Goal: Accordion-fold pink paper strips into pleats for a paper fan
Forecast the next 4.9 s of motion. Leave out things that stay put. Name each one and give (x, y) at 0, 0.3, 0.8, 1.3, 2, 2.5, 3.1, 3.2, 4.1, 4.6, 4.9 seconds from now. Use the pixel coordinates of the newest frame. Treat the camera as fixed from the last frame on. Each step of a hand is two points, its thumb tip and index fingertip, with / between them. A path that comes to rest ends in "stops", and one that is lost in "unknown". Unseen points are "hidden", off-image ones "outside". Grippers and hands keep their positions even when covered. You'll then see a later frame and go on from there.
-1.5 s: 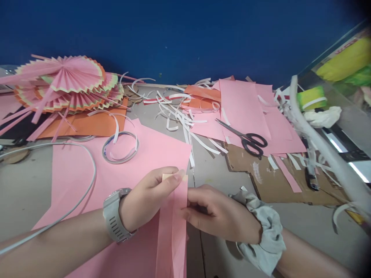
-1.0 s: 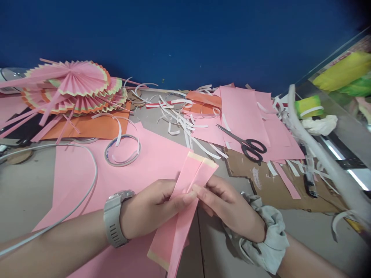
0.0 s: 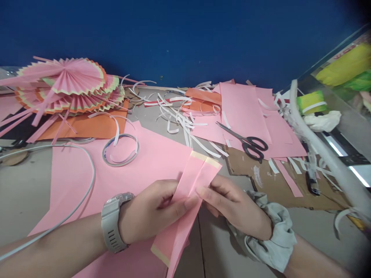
folded pink paper with yellow edges: (185, 205) (193, 201) (195, 188) (197, 178) (204, 170) (202, 169) (207, 162) (211, 161) (210, 159) (212, 157) (213, 154)
right hand: (198, 187)/(202, 202) (203, 177)/(211, 196) (206, 172)/(213, 190) (212, 165)/(219, 184) (218, 163)/(223, 183) (215, 163)/(219, 181) (195, 176)/(205, 196) (198, 173)/(208, 194) (205, 167)/(213, 189) (205, 165)/(215, 186) (206, 165)/(216, 186)

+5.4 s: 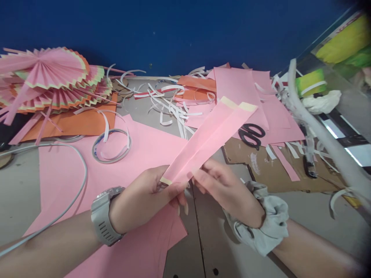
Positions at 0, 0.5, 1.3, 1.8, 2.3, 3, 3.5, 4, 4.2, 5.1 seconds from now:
folded pink paper with yellow edges: (206, 142) (219, 146) (232, 170) (207, 167) (190, 144) (184, 163) (175, 196) (182, 204) (182, 207) (179, 195)
left hand: (189, 182)/(189, 192) (185, 177)/(189, 196) (190, 199)/(180, 215) (182, 185)/(170, 204) (151, 143)/(144, 156) (131, 132)/(183, 171) (183, 177)/(188, 192) (195, 192)/(210, 216) (191, 187)/(205, 207) (194, 192)/(193, 205)
right hand: (192, 167)/(196, 184) (188, 175)/(191, 197) (183, 193)/(172, 200) (222, 141)/(222, 148) (226, 131)/(229, 149) (222, 148)/(224, 156) (194, 187)/(177, 153) (186, 222)/(163, 182) (212, 235)/(170, 170) (196, 167)/(180, 169)

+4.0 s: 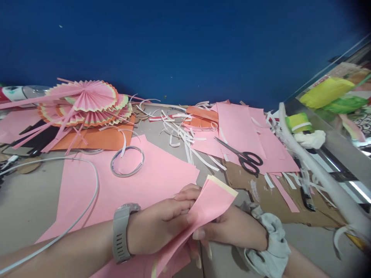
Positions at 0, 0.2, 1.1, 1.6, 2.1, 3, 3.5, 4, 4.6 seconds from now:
folded pink paper with yellow edges: (190, 222) (190, 225) (187, 213) (185, 205) (188, 213) (190, 231) (187, 235) (181, 235) (179, 235)
left hand: (202, 212)/(215, 238) (199, 207)/(211, 227) (201, 211)/(200, 225) (201, 217)/(192, 207) (185, 219)/(187, 212) (207, 223)/(206, 247) (205, 211)/(209, 237) (199, 208)/(201, 233) (198, 201)/(194, 232)
right hand: (194, 240)/(175, 199) (218, 252)/(181, 189) (204, 188)/(189, 188) (192, 202)/(187, 191) (189, 209)/(187, 220) (204, 190)/(208, 200) (196, 198)/(200, 209) (201, 185)/(197, 195) (199, 193)/(201, 210)

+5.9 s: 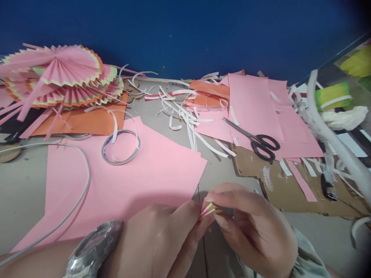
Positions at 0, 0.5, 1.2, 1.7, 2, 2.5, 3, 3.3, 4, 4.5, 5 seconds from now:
folded pink paper with yellow edges: (188, 243) (184, 240) (182, 240) (182, 246) (180, 243) (184, 242) (179, 239) (177, 232) (175, 227) stops
left hand: (204, 218)/(197, 241) (194, 213)/(198, 227) (202, 208)/(197, 243) (204, 214)/(201, 246) (205, 203)/(199, 233) (202, 206)/(210, 236) (203, 204)/(201, 237) (205, 202)/(203, 229) (203, 200)/(202, 225) (201, 194)/(203, 221) (203, 198)/(199, 224)
right hand: (214, 212)/(212, 201) (215, 212)/(197, 196) (211, 211)/(193, 192) (202, 205)/(218, 224) (203, 197)/(217, 217) (215, 194)/(217, 231) (202, 196)/(217, 218) (198, 191)/(209, 210) (203, 178)/(214, 198) (204, 176)/(215, 196) (205, 173)/(217, 195)

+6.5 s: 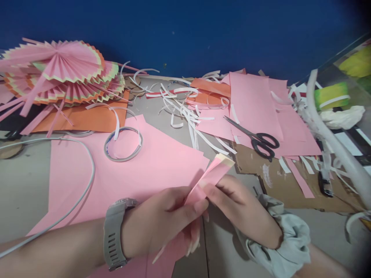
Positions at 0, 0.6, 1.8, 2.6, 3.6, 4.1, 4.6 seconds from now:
folded pink paper with yellow edges: (192, 202) (194, 197) (201, 187) (215, 178) (227, 169) (226, 168) (224, 183)
left hand: (208, 198)/(202, 223) (203, 194)/(204, 219) (206, 197)/(201, 220) (204, 195)/(198, 224) (203, 194)/(207, 222) (207, 201)/(207, 224) (205, 210)/(202, 229)
right hand: (198, 187)/(206, 212) (198, 185)/(207, 210) (195, 189)/(206, 208) (193, 186)/(202, 212) (210, 170)/(208, 205) (198, 195)/(204, 210) (218, 164)/(222, 183)

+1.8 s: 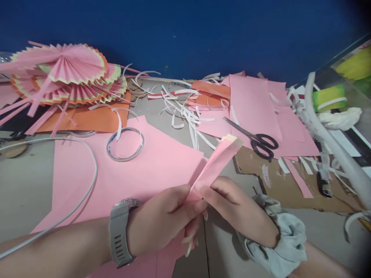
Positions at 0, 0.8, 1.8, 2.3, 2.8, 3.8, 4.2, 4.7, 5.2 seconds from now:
folded pink paper with yellow edges: (201, 186) (216, 177) (227, 168) (226, 167) (224, 182) (221, 177) (219, 178) (172, 234) (187, 219)
left hand: (207, 195)/(202, 217) (204, 193)/(199, 221) (203, 193)/(207, 220) (207, 199)/(208, 222) (206, 208)/(203, 227) (195, 193)/(194, 207) (195, 201)/(189, 219) (211, 198)/(209, 229) (212, 213)/(203, 236)
right hand: (196, 187)/(206, 206) (194, 185)/(202, 210) (211, 169)/(209, 203) (199, 193)/(204, 208) (218, 163)/(222, 182) (264, 139)/(259, 172) (269, 137)/(259, 169) (205, 179)/(210, 218) (218, 170)/(222, 198)

